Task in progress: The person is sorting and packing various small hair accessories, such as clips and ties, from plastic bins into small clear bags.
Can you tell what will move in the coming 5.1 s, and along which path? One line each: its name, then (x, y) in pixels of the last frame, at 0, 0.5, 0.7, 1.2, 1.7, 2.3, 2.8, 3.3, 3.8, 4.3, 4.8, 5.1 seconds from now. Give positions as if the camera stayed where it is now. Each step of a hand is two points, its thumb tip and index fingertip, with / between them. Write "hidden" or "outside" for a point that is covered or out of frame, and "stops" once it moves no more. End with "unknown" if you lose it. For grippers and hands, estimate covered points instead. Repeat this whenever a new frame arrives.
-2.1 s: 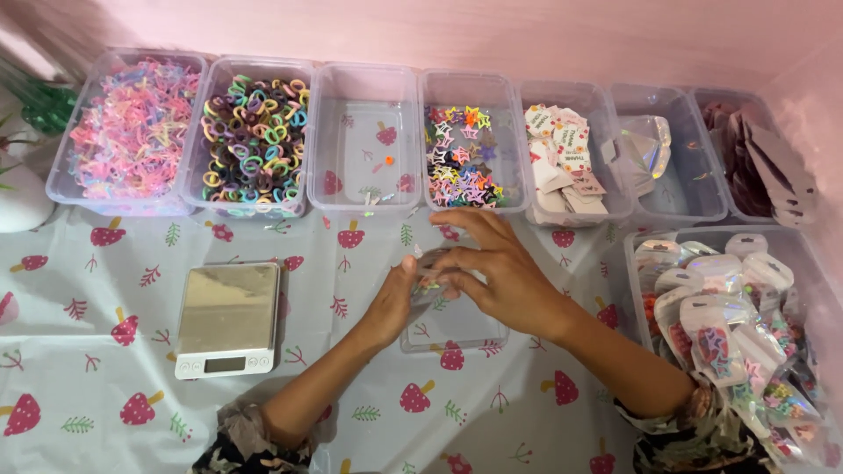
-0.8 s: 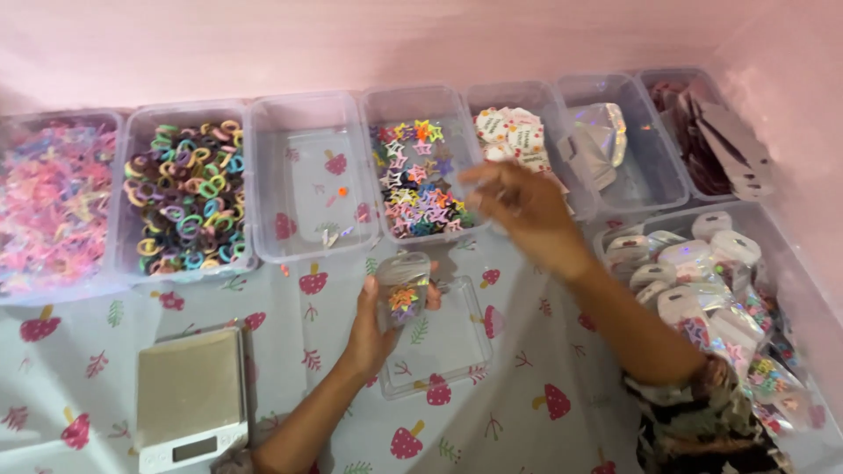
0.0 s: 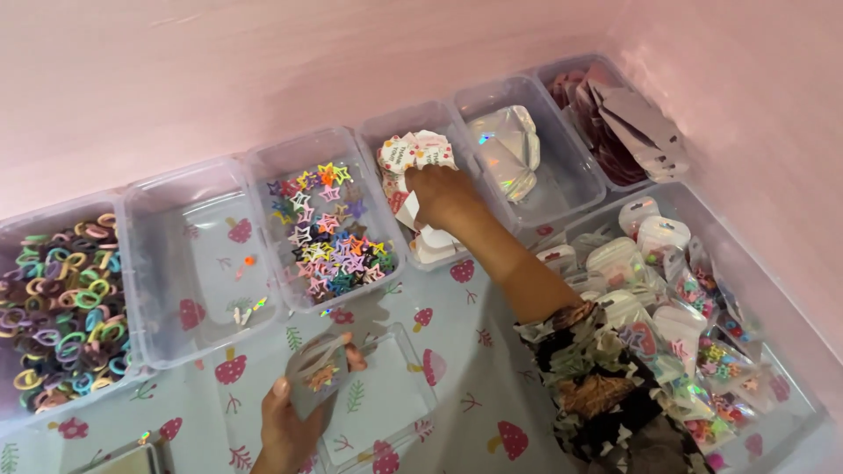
holographic pouch with orange and yellow star clips: (320, 373) (343, 358) (339, 361) (306, 383) (319, 376) (323, 383) (307, 395) (317, 395) (321, 388) (352, 400) (358, 407) (353, 401)
small white printed card: (410, 209) (391, 161) (352, 245) (296, 347) (283, 378) (295, 391) (278, 399) hidden hidden hidden hidden hidden
left hand: (285, 376)/(345, 337) (308, 355)/(372, 324) (298, 361)/(367, 328) (254, 385)/(337, 354) (283, 369)/(344, 345) (306, 362)/(356, 337) (269, 372)/(341, 352) (283, 372)/(341, 347) (336, 396)/(341, 391) (342, 403)/(339, 390) (356, 404)/(351, 395) (349, 395)/(349, 384)
right hand: (423, 229)/(415, 192) (410, 170)/(403, 166) (374, 223)/(363, 245) (297, 354)/(272, 321) (309, 353)/(270, 363) (305, 366)/(284, 376) (292, 367)/(279, 387) (307, 395)/(286, 382) (335, 390)/(312, 399) (357, 400)/(334, 364) (359, 409)/(332, 377) (353, 407)/(327, 378)

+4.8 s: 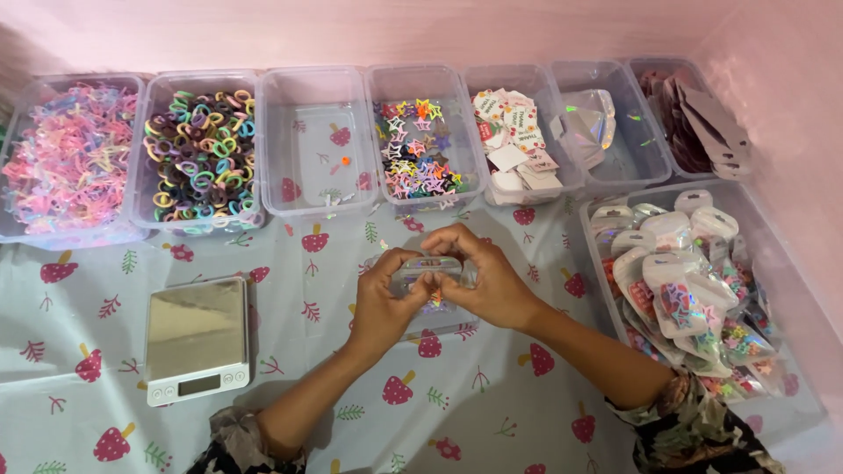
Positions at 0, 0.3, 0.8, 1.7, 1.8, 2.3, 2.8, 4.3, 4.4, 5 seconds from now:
holographic pouch with orange and yellow star clips: (429, 280) (429, 274) (652, 235) hidden hidden hidden hidden (676, 256) stops
small clear holographic zip pouch: hidden hidden hidden hidden hidden (568, 119) (579, 131) (423, 234) (424, 227) (417, 224)
left hand: (431, 275)/(428, 266) (424, 269)/(427, 260) (415, 264)/(416, 245) (431, 256)/(436, 249) (430, 259)/(435, 251) (427, 260)/(432, 255) (428, 260)/(435, 257) (417, 239)/(421, 211) (419, 240)/(420, 215) (412, 232)/(419, 227)
right hand: (435, 276)/(423, 241) (434, 270)/(423, 238) (661, 219)/(661, 181) (618, 123)/(612, 111) (603, 121)/(596, 112) (568, 154)/(573, 113) (608, 107)/(605, 117) (424, 216)/(422, 204) (425, 216)/(424, 204) (424, 217)/(427, 209)

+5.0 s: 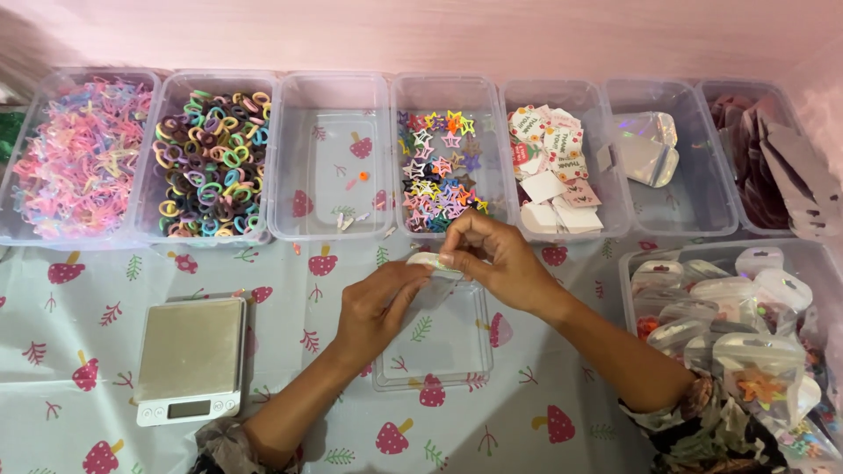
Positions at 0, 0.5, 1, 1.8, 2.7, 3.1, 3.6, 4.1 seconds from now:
small clear holographic zip pouch: (435, 266) (439, 280) (435, 282) (414, 290) (421, 303) (420, 299) (419, 295) (382, 273)
orange star hair clip: hidden hidden hidden hidden hidden hidden (436, 186) (427, 366)
left hand: (428, 276)/(436, 272) (419, 274)/(421, 280) (433, 287)/(431, 297) (444, 315)/(445, 261) (458, 333)/(447, 301) (458, 325)/(446, 297) (457, 322)/(450, 291) (422, 290)/(410, 264)
right hand: (443, 257)/(448, 249) (437, 265)/(434, 259) (445, 266)/(444, 275) (417, 294)/(413, 293) (435, 195)/(426, 179) (448, 219)/(438, 205) (442, 189)/(434, 180) (445, 314)/(426, 307)

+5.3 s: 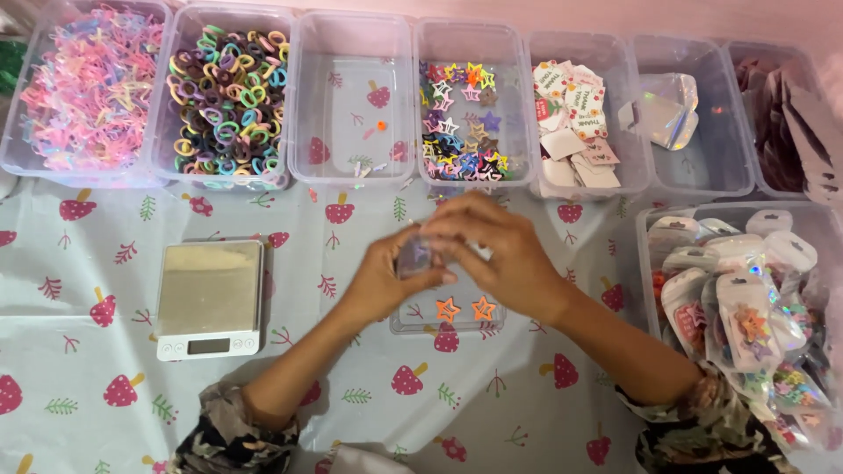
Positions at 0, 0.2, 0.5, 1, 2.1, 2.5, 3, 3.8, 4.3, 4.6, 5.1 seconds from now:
small clear holographic zip pouch: (415, 257) (392, 237) (388, 248) (418, 267) (424, 267) (422, 260) (422, 264) (424, 272) (436, 272) (459, 269) (483, 241)
orange star hair clip: (448, 309) (448, 309) (448, 309) (448, 309) (432, 263) hidden hidden (430, 274) (452, 268) (467, 263) (492, 240)
orange star hair clip: (483, 308) (483, 308) (483, 308) (483, 308) (483, 308) (483, 308) (464, 246) (434, 269) hidden hidden hidden
pink star hair clip: (438, 273) (438, 273) (436, 274) hidden hidden hidden hidden (421, 294) (445, 278) (459, 269) (482, 255)
purple star hair clip: (420, 250) hidden hidden hidden hidden hidden hidden (431, 296) (455, 281) (469, 272) (492, 257)
small red printed card: (541, 109) (541, 109) (541, 109) (541, 109) (541, 109) (541, 109) (541, 109) (541, 109) (541, 109) (539, 102) (561, 66)
left hand: (453, 279)/(447, 250) (435, 271)/(425, 219) (427, 283)/(427, 238) (453, 303)/(460, 240) (457, 302)/(461, 250) (447, 295)/(456, 246) (443, 300)/(459, 250) (395, 234)/(466, 251) (424, 244)/(467, 269) (450, 239)/(493, 267) (462, 193)/(527, 226)
right hand: (434, 237)/(422, 238) (441, 253)/(433, 254) (461, 274)/(443, 274) (434, 257)/(420, 258) (445, 248)/(433, 253) (487, 307)/(480, 294) (476, 243)/(467, 251) (572, 108)/(551, 116) (567, 113)/(557, 104) (544, 116)/(532, 118) (559, 65)/(556, 42)

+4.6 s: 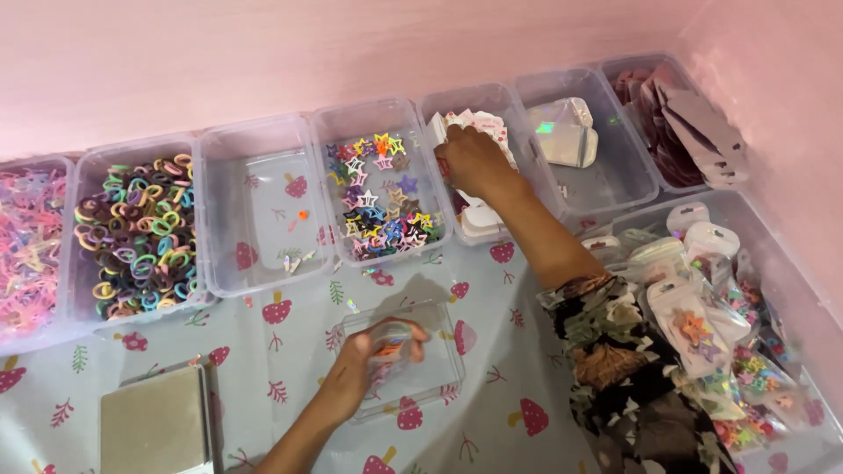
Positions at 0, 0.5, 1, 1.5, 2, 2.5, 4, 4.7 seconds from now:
small clear holographic zip pouch: (389, 352) (414, 311) (402, 328) (393, 338) (400, 303) (411, 320) (734, 292) (734, 292)
orange star hair clip: (387, 350) (413, 314) (385, 347) (350, 390) (370, 379) (388, 368) hidden hidden
pink star hair clip: (389, 352) (408, 331) (388, 359) (363, 393) (377, 380) (391, 368) hidden hidden
purple star hair clip: (401, 351) (420, 330) (403, 357) (377, 389) (393, 377) (408, 366) hidden hidden
small red printed card: (444, 158) (429, 141) (314, 365) (329, 395) hidden hidden hidden hidden
left hand: (360, 335)/(424, 340) (373, 277)/(451, 287) (325, 311)/(417, 311) (333, 328)/(416, 307) (406, 341)/(395, 306) (392, 336)/(384, 326) (428, 346)/(434, 324) (316, 394)/(320, 380)
right hand: (457, 165)/(447, 169) (439, 131)/(429, 114) (379, 313)/(363, 323) (388, 358)/(376, 349) (406, 330)/(395, 335) (410, 331)/(418, 308) (801, 247)/(797, 219) (423, 261)/(408, 248)

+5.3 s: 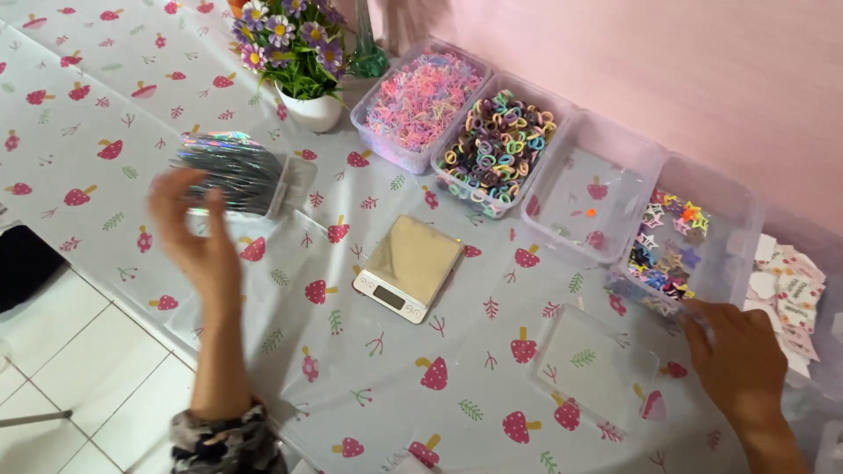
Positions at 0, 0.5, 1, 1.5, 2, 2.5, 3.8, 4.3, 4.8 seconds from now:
clear plastic tub: (237, 179) (229, 186) (236, 172) (477, 295) (594, 305) (634, 366) (680, 438) (685, 444) (665, 427)
thick stack of holographic pouches: (230, 171) (225, 177) (230, 162) (482, 289) (611, 316) (700, 368) outside outside outside
thin stack of holographic pouches: hidden hidden hidden hidden hidden (683, 417) (760, 471) (766, 463) (695, 473)
left hand: (212, 188)/(204, 179) (151, 179)/(172, 178) (173, 178)/(185, 178) (437, 221)/(451, 219) (591, 258)/(600, 252) (670, 315)/(678, 310) (741, 352)/(743, 358) (736, 343)/(744, 351) (716, 345)/(724, 348)
right hand: (691, 320)/(688, 307) (696, 321)/(691, 306) (693, 313)/(690, 303) (690, 314)/(690, 291) (607, 368)/(667, 308) (671, 403)/(744, 329) outside (792, 443)/(782, 392) (719, 469)/(693, 416)

